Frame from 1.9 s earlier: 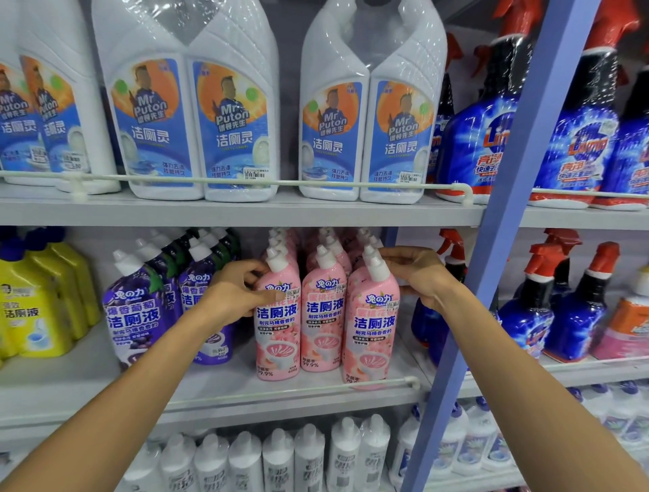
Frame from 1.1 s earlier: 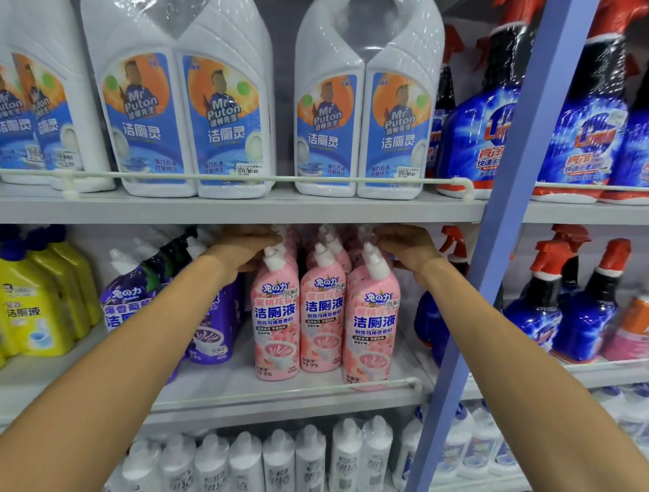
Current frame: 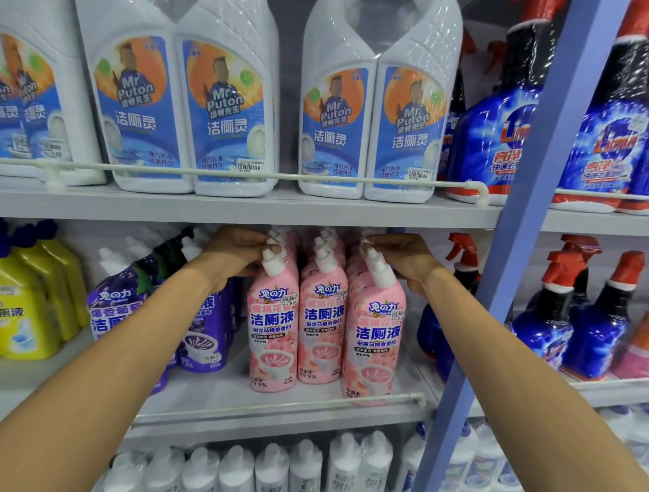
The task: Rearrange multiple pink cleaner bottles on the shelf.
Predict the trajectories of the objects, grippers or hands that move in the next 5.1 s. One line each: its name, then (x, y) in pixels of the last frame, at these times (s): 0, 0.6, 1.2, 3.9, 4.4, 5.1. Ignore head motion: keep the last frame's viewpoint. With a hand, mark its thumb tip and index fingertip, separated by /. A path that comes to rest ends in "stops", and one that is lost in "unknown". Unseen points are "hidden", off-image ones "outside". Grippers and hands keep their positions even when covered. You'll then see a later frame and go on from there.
left hand: (280, 251)/(277, 242) (272, 231)/(272, 232) (274, 240)/(277, 232) (267, 234)/(276, 234) (263, 239)/(277, 235) (282, 216)/(282, 222)
right hand: (366, 249)/(368, 243) (368, 241)/(372, 237) (367, 241)/(367, 235) (360, 234)/(358, 227) (359, 233)/(357, 225) (362, 225)/(368, 224)

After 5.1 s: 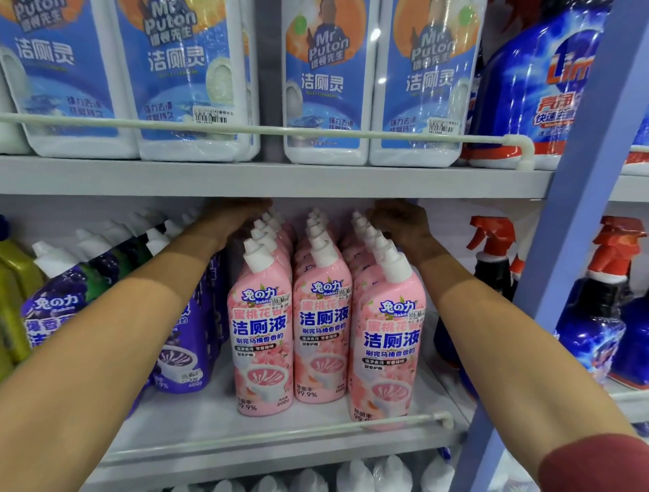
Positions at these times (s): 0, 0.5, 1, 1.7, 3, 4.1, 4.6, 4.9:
pink toilet cleaner bottle: (386, 343) (386, 343) (386, 343) (386, 343) (386, 336) (385, 334) (365, 341) (308, 345)
left hand: (271, 204)/(271, 211) (275, 212)/(274, 216) (266, 215)/(266, 211) (268, 209)/(268, 214) (256, 314)/(246, 277) (258, 314)/(241, 277) stops
right hand: (366, 213)/(372, 212) (359, 216)/(360, 218) (354, 217)/(355, 217) (364, 213)/(364, 212) (394, 307)/(405, 267) (403, 307)/(413, 268) (375, 321)/(390, 280) (311, 329)/(332, 285)

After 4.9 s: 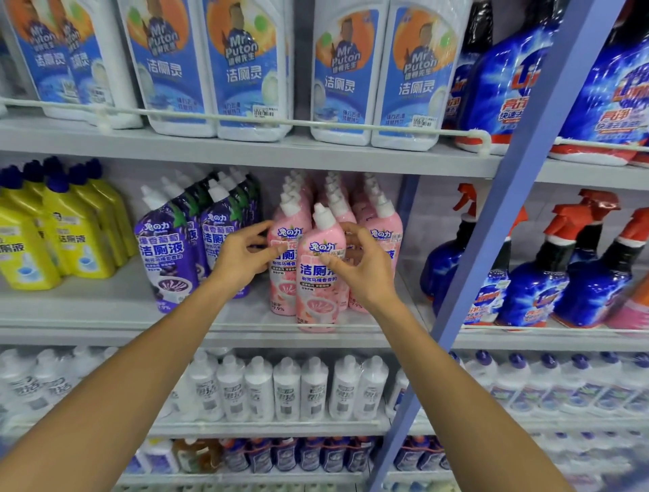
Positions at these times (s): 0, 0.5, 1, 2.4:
pink toilet cleaner bottle: (320, 273) (309, 276) (306, 275) (301, 272)
left hand: (284, 247)/(273, 222) (277, 243)/(274, 222) (274, 242)/(272, 222) (266, 244)/(270, 225)
right hand: (322, 258)/(339, 230) (310, 258)/(327, 232) (303, 258)/(320, 235) (288, 267)/(309, 240)

